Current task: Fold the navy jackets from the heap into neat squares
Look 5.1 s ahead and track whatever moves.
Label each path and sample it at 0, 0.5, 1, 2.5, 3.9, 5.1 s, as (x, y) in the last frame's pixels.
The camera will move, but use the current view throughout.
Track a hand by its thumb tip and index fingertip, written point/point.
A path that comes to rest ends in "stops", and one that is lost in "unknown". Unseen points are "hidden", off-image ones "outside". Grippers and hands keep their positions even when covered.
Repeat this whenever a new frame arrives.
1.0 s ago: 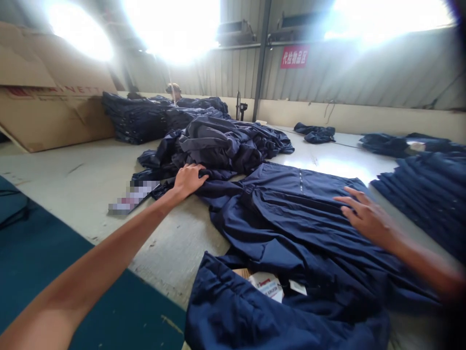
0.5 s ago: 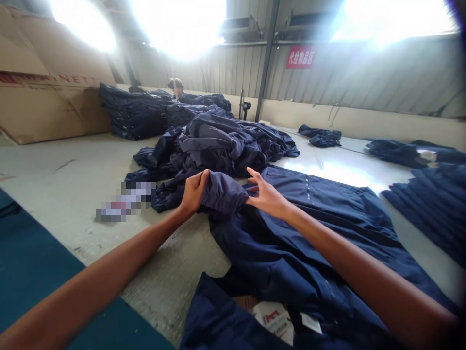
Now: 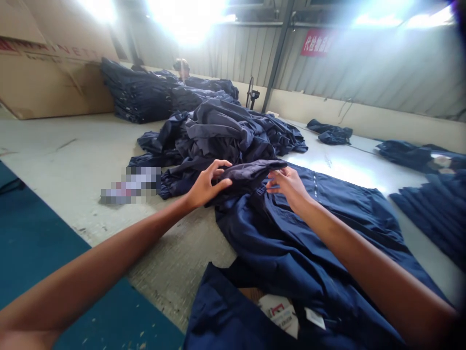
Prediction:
navy hooded jacket: (302, 243) (305, 248) (324, 257) (319, 251) (302, 242) (307, 244)
left hand: (233, 180)/(231, 171) (247, 205)/(252, 182) (245, 218)/(248, 175) (238, 231)/(253, 202) (274, 214)/(276, 194) (272, 207)/(275, 192)
right hand: (266, 173)/(268, 173) (276, 168)/(269, 175) (373, 123)/(366, 120) outside (340, 233)/(345, 217) (353, 240)/(348, 221)

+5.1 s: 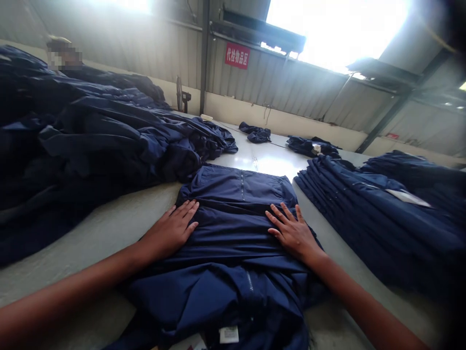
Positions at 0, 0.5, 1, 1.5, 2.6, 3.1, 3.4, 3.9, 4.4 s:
navy hooded jacket: (234, 248) (233, 247) (232, 245) (236, 280) (243, 307) (243, 287) (235, 272) (245, 244) (238, 223)
left hand: (197, 222)/(200, 204) (195, 220)/(197, 200) (195, 218)/(196, 206) outside outside outside unknown
right hand: (269, 229)/(265, 213) (281, 229)/(278, 214) (286, 226)/(281, 213) outside outside outside outside (326, 188)/(315, 181) (265, 203)/(265, 199)

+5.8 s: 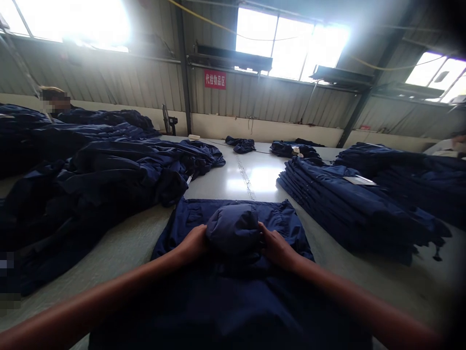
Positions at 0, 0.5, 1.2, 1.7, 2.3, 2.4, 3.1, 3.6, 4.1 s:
navy hooded jacket: (232, 277) (231, 283) (232, 255) (236, 198) (234, 216) (234, 217) (234, 234) (232, 227) (232, 263)
left hand: (214, 243)/(220, 237) (213, 247)/(218, 250) (207, 238)/(221, 235) (214, 135)/(222, 133) (223, 186)/(221, 183) (223, 187)/(221, 183) (222, 197)/(219, 192) (210, 211)/(209, 199) (190, 236)/(189, 219)
right hand: (260, 248)/(252, 224) (260, 256)/(252, 257) (261, 238)/(259, 244) (258, 139)/(256, 133) (242, 185)/(245, 183) (242, 185)/(246, 183) (249, 192)/(253, 188) (260, 209)/(263, 199) (275, 248)/(273, 228)

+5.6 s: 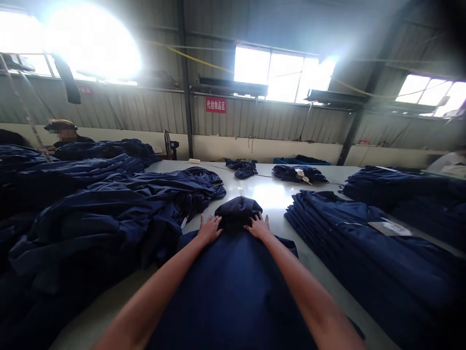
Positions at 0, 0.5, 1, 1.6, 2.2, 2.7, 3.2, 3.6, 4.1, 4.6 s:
navy hooded jacket: (233, 277) (235, 288) (241, 278) (237, 264) (237, 234) (238, 232) (242, 241) (246, 290) (244, 329) (245, 331)
left hand: (224, 227)/(225, 217) outside (161, 317)/(172, 310) (217, 308)/(218, 280) (212, 260)/(216, 241) (209, 244)/(209, 243) (187, 270)/(200, 262) outside/(164, 348) (191, 324)/(200, 295) (210, 263)/(214, 250)
right hand: (246, 223)/(248, 214) (308, 319)/(295, 300) (329, 323)/(303, 313) (268, 294)/(267, 283) (268, 258)/(261, 245) (270, 265)/(263, 250) (321, 272)/(302, 259) outside outside/(315, 331) (283, 279)/(279, 258)

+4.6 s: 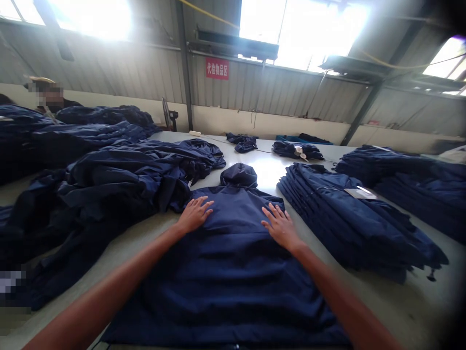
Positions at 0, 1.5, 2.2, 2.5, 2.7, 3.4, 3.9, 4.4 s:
left hand: (210, 214)/(212, 206) (234, 187)/(233, 180) (236, 184)/(236, 184) (236, 186)/(234, 187) (237, 185)/(235, 188) (238, 185)/(235, 189) (235, 188)/(235, 187) (237, 191)/(236, 190)
right hand: (265, 225)/(264, 213) (238, 186)/(239, 183) (240, 182)/(242, 182) (241, 183)/(242, 184) (239, 182)/(241, 184) (241, 181)/(242, 183) (236, 184)/(240, 185) (238, 187)/(239, 186)

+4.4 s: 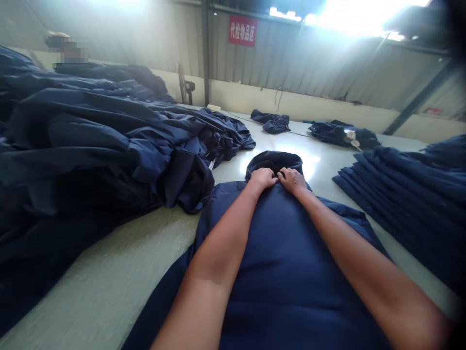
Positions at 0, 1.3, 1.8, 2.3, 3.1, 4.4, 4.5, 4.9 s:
navy hooded jacket: (277, 262) (268, 257) (277, 318) outside (288, 322) (264, 273) (263, 270) (271, 262)
left hand: (278, 179)/(274, 178) (242, 189)/(244, 181) (238, 207)/(238, 197) (237, 285)/(238, 253) (226, 241)/(232, 221) unknown
right hand: (277, 174)/(278, 172) (322, 231)/(313, 219) outside (398, 315)/(389, 293) (341, 248)/(329, 222) unknown

